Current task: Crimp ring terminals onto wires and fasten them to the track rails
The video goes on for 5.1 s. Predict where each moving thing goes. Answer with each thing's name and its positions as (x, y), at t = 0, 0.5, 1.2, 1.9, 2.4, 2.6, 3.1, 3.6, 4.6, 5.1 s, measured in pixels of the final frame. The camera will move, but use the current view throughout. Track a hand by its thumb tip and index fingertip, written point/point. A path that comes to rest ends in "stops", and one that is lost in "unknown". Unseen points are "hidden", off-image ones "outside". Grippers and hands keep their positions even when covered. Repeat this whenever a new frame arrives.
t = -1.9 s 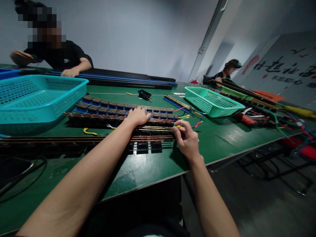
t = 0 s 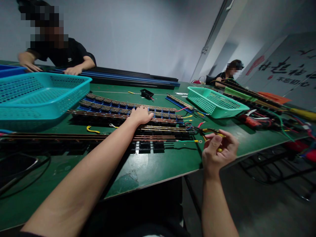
yellow-handled pliers: (209, 136) (193, 136) (207, 136) (211, 143) (197, 150) (190, 154) (193, 154) (197, 155) (189, 102) (185, 106)
right hand: (218, 135)/(221, 132) (187, 141)/(188, 135) (219, 133)/(220, 133) (210, 147)/(231, 138) (197, 155)/(209, 144) (186, 161)/(190, 152) (191, 160)/(194, 155) (213, 159)/(215, 159) (184, 104)/(197, 85) (179, 107)/(186, 96)

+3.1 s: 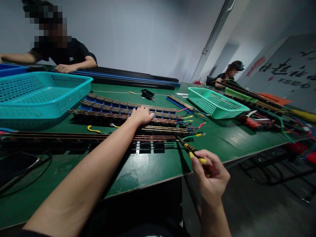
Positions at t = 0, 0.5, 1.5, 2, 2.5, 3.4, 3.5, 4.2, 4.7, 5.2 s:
yellow-handled pliers: (194, 153) (197, 155) (190, 102) (186, 106) (177, 112) (191, 107) (191, 107) (200, 110) (194, 111) (192, 113)
green wire with yellow ring terminal: (191, 137) (189, 142) (186, 142) stops
right hand: (192, 160)/(195, 155) (213, 159)/(215, 159) (185, 104)/(197, 85) (180, 107)/(186, 96) (173, 114)/(173, 113) (191, 102)/(194, 101) (188, 104)/(196, 99) (197, 114)/(206, 99) (192, 116)/(194, 106) (177, 122)/(177, 124)

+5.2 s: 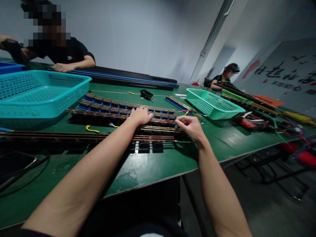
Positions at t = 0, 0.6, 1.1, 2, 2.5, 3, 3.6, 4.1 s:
yellow-handled pliers: (190, 114) (188, 116) (197, 112) (197, 126) (190, 124) (184, 130) (192, 128) (191, 128)
right hand: (175, 122)/(176, 124) (188, 111)/(185, 112) (189, 114)/(197, 106) (190, 131)/(201, 112) (185, 128)/(188, 120) (175, 134)/(178, 128) (185, 126)/(195, 118) (187, 127)/(187, 123)

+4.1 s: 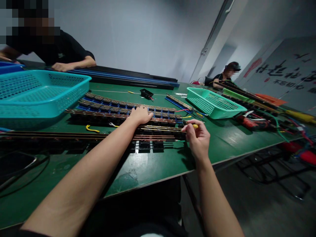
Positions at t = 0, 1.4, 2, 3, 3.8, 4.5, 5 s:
yellow-handled pliers: (192, 127) (196, 128) (217, 136) (190, 136) (200, 134) (209, 136) (208, 146)
green wire with yellow ring terminal: (180, 141) (180, 141) (180, 141) (180, 141) (180, 141) (180, 141) (187, 140)
right hand: (187, 126)/(188, 123) (214, 122)/(205, 125) (215, 134)/(224, 127) (184, 141)/(182, 138) (198, 133)/(197, 133) (209, 134)/(219, 127) (218, 150)/(226, 133)

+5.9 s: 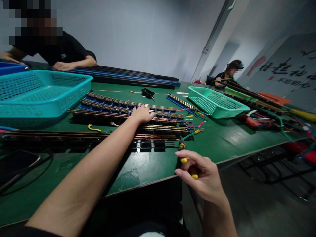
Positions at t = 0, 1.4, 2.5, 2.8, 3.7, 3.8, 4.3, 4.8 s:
yellow-handled pliers: (184, 155) (180, 154) (195, 153) (201, 151) (238, 109) (217, 101) (194, 103) (193, 104)
green wire with yellow ring terminal: (191, 134) (176, 139) (192, 139) (192, 140) (186, 140) stops
right hand: (178, 171)/(176, 156) (177, 185)/(180, 188) (200, 166)/(201, 161) (213, 164)/(214, 154) (263, 106)/(272, 88) (230, 96)/(235, 84) (193, 98)/(197, 93) (191, 101)/(196, 94)

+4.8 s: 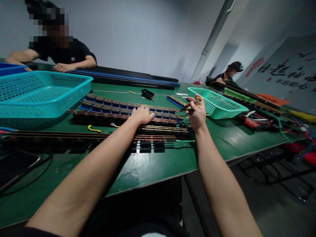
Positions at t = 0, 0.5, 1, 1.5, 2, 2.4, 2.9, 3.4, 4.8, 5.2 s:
yellow-handled pliers: (193, 105) (188, 105) (175, 115) (173, 117) (176, 115) (186, 109) (193, 105) (198, 108) (188, 108) (195, 112)
red wire with ring terminal: (181, 111) (180, 110) (184, 104) (182, 102) (183, 103) (180, 110) stops
right hand: (191, 102)/(195, 95) (188, 102)/(190, 100) (171, 113)/(171, 117) (170, 119)/(169, 120) (172, 115)/(171, 115) (186, 104)/(182, 107) (190, 103)/(194, 94) (196, 102)/(196, 98) (183, 106)/(183, 106) (199, 102)/(198, 106)

